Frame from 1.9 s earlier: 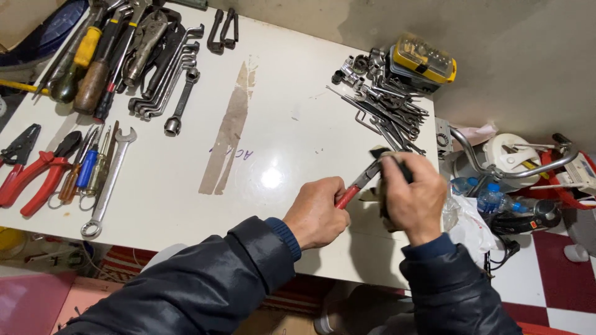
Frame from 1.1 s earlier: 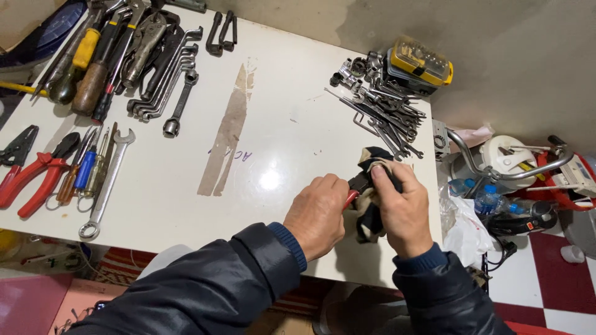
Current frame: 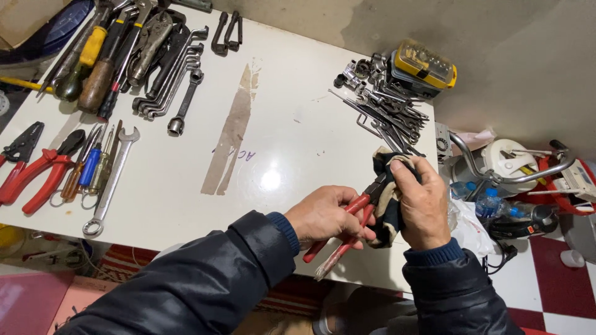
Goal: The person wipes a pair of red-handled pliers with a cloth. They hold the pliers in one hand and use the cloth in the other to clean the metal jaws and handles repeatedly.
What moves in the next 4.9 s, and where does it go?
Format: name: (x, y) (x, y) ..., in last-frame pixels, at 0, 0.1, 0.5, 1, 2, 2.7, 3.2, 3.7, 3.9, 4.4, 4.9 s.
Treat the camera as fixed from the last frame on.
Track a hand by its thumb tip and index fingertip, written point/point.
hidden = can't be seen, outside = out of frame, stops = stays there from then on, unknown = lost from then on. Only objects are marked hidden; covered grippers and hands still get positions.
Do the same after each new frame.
red-handled pliers: (360, 205) (363, 206) (361, 199) (354, 195) (358, 194) (350, 193) (352, 196) (350, 195) stops
black and beige cloth: (387, 197) (391, 198) (394, 196) (380, 191) (384, 194) (373, 192) (383, 195) (373, 190) stops
left hand: (365, 231)/(364, 223) (372, 238)/(369, 227) (367, 228)/(366, 217) (359, 223)/(360, 211) (369, 214)/(368, 209) (355, 213)/(352, 207) (342, 217)/(348, 212) (345, 217)/(349, 211) (341, 216)/(346, 210) (346, 221)/(348, 210) (355, 218)/(353, 211)
right hand: (392, 164)/(391, 164) (395, 162)/(392, 163) (416, 156)/(414, 156) (362, 177)/(367, 168) (381, 169)/(385, 161) (364, 177)/(367, 174) (386, 163)/(387, 153) (365, 172)/(367, 164) (364, 173)/(365, 169) (367, 173)/(368, 170) (358, 183)/(360, 182)

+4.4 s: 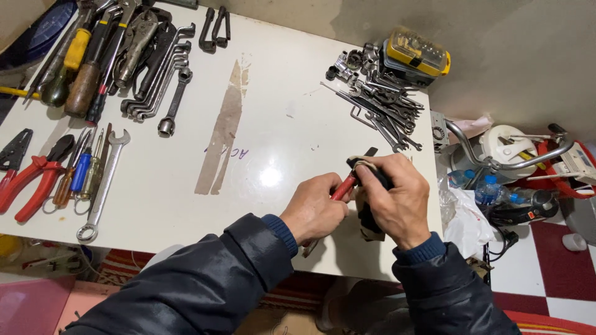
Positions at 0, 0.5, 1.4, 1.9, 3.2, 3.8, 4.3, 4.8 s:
red-handled pliers: (345, 188) (342, 190) (347, 184) (352, 184) (349, 186) (353, 190) (357, 194) (369, 194)
black and beige cloth: (368, 184) (366, 187) (378, 185) (392, 186) (379, 190) (379, 195) (390, 177) (388, 178)
left hand: (342, 215)/(344, 204) (350, 212)/(348, 204) (361, 206)/(357, 200) (364, 209)/(359, 203) (343, 215)/(348, 204) (345, 219)/(352, 209) (350, 222)/(360, 212) (364, 226)/(378, 211)
right hand: (361, 166)/(361, 163) (351, 176)/(354, 175) (369, 164)/(372, 157) (400, 147)/(401, 141) (376, 163)/(379, 157) (376, 161)/(377, 163) (416, 141)/(406, 142) (396, 151)/(400, 144)

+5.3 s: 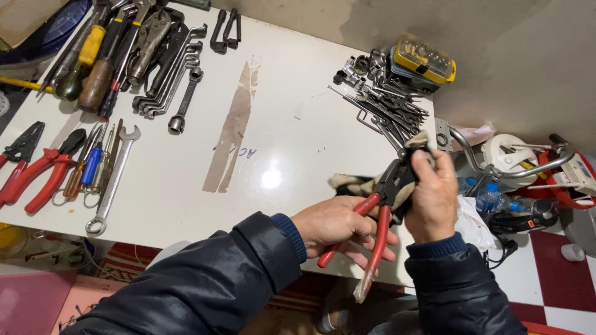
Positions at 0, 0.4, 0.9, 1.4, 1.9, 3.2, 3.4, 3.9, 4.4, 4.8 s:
red-handled pliers: (375, 203) (366, 203) (375, 211) (383, 205) (375, 220) (384, 205) (381, 206) (360, 198) (367, 210) (379, 205)
black and beige cloth: (399, 184) (375, 174) (377, 179) (396, 166) (385, 186) (398, 173) (391, 177) (404, 180) (378, 182) (406, 170)
left hand: (368, 240)/(391, 222) (362, 229)/(377, 217) (381, 231)/(379, 232) (393, 219)/(400, 233) (383, 236)/(367, 248) (400, 224)/(393, 219) (399, 260)/(371, 194) (361, 230)/(364, 218) (364, 234)/(372, 217) (383, 230)/(390, 224)
right hand: (416, 149)/(416, 146) (385, 164)/(380, 149) (403, 153)/(408, 141) (443, 145)/(407, 138) (396, 161)/(402, 183) (409, 159)/(416, 152) (404, 164)/(408, 163) (420, 152)/(423, 152) (378, 171)/(386, 159) (450, 143)/(406, 143)

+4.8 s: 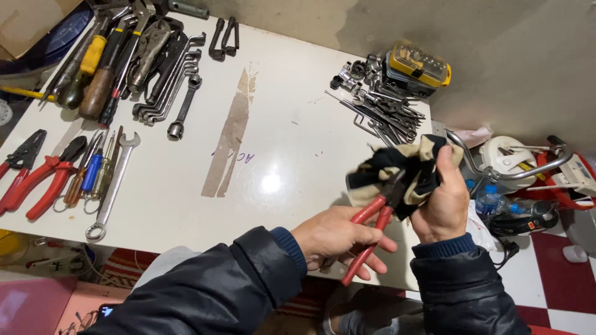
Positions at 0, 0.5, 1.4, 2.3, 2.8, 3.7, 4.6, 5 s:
red-handled pliers: (379, 207) (369, 220) (381, 212) (384, 211) (375, 213) (369, 214) (360, 215) (363, 218)
black and beige cloth: (405, 173) (388, 192) (391, 178) (394, 177) (381, 190) (383, 189) (374, 188) (386, 188)
left hand: (383, 232)/(390, 227) (345, 244)/(351, 234) (388, 234)/(393, 235) (392, 238)/(403, 241) (353, 240)/(356, 231) (347, 241)/(349, 237) (375, 227)/(364, 247) (383, 226)/(379, 248)
right hand: (447, 146)/(404, 147) (386, 173)/(394, 175) (403, 169)/(419, 150) (410, 158)/(415, 154) (384, 162)/(393, 169) (387, 162)/(395, 165) (368, 174)/(374, 173) (378, 162)/(379, 168)

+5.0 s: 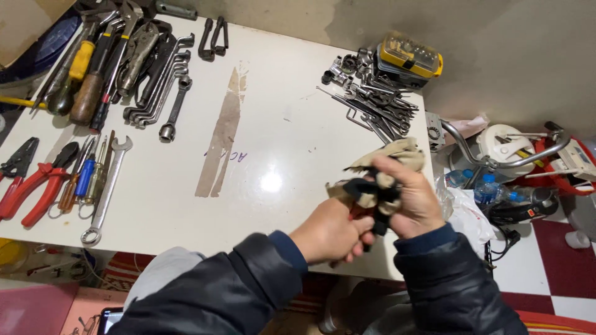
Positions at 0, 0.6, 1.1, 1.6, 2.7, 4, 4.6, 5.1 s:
red-handled pliers: (356, 212) (357, 205) (350, 198) (364, 193) (373, 206) (358, 196) stops
black and beige cloth: (377, 181) (373, 178) (364, 165) (393, 156) (384, 171) (385, 177) (397, 172) (395, 166)
left hand: (376, 219)/(373, 242) (367, 219)/(366, 229) (370, 203)/(372, 216) (374, 214)/(381, 221) (384, 231)/(387, 231) (366, 236)/(363, 226) (359, 237)/(372, 204) (356, 237)/(370, 208)
right hand: (368, 155)/(370, 162) (369, 155)/(366, 159) (384, 160)/(374, 143) (419, 135)/(418, 123) (401, 150)/(409, 143) (378, 167)/(393, 153) (405, 153)/(425, 143) (383, 166)/(409, 138)

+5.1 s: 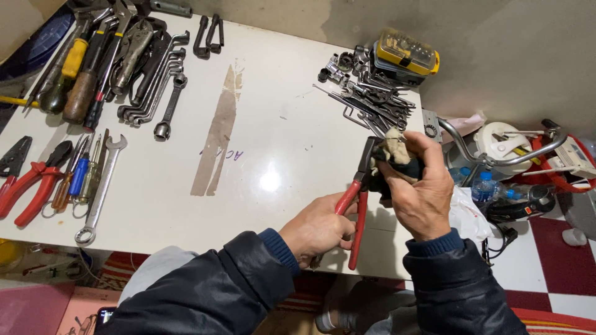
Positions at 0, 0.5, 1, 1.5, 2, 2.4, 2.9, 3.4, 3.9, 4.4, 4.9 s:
red-handled pliers: (355, 192) (350, 192) (354, 199) (366, 198) (364, 200) (361, 201) (360, 194) (352, 192) (348, 192) (360, 205) (367, 210)
black and beige cloth: (393, 162) (385, 191) (378, 163) (386, 166) (394, 184) (382, 182) (392, 179) (388, 167) (391, 189) (381, 173) (409, 175)
left hand: (355, 234)/(369, 205) (349, 232)/(358, 200) (356, 232)/(379, 209) (364, 238)/(382, 215) (358, 232)/(368, 195) (364, 232)/(347, 177) (376, 216)/(371, 212) (356, 225)/(367, 195) (358, 227)/(368, 194) (357, 237)/(375, 217) (358, 245)/(382, 223)
right hand: (381, 162)/(406, 133) (375, 173)/(379, 159) (374, 179)/(376, 154) (391, 164)/(384, 144) (405, 148)/(401, 151) (371, 163)/(379, 158) (396, 146)/(396, 152) (384, 164)/(388, 150) (389, 162)/(385, 149) (367, 182)/(379, 140) (419, 151)/(415, 139)

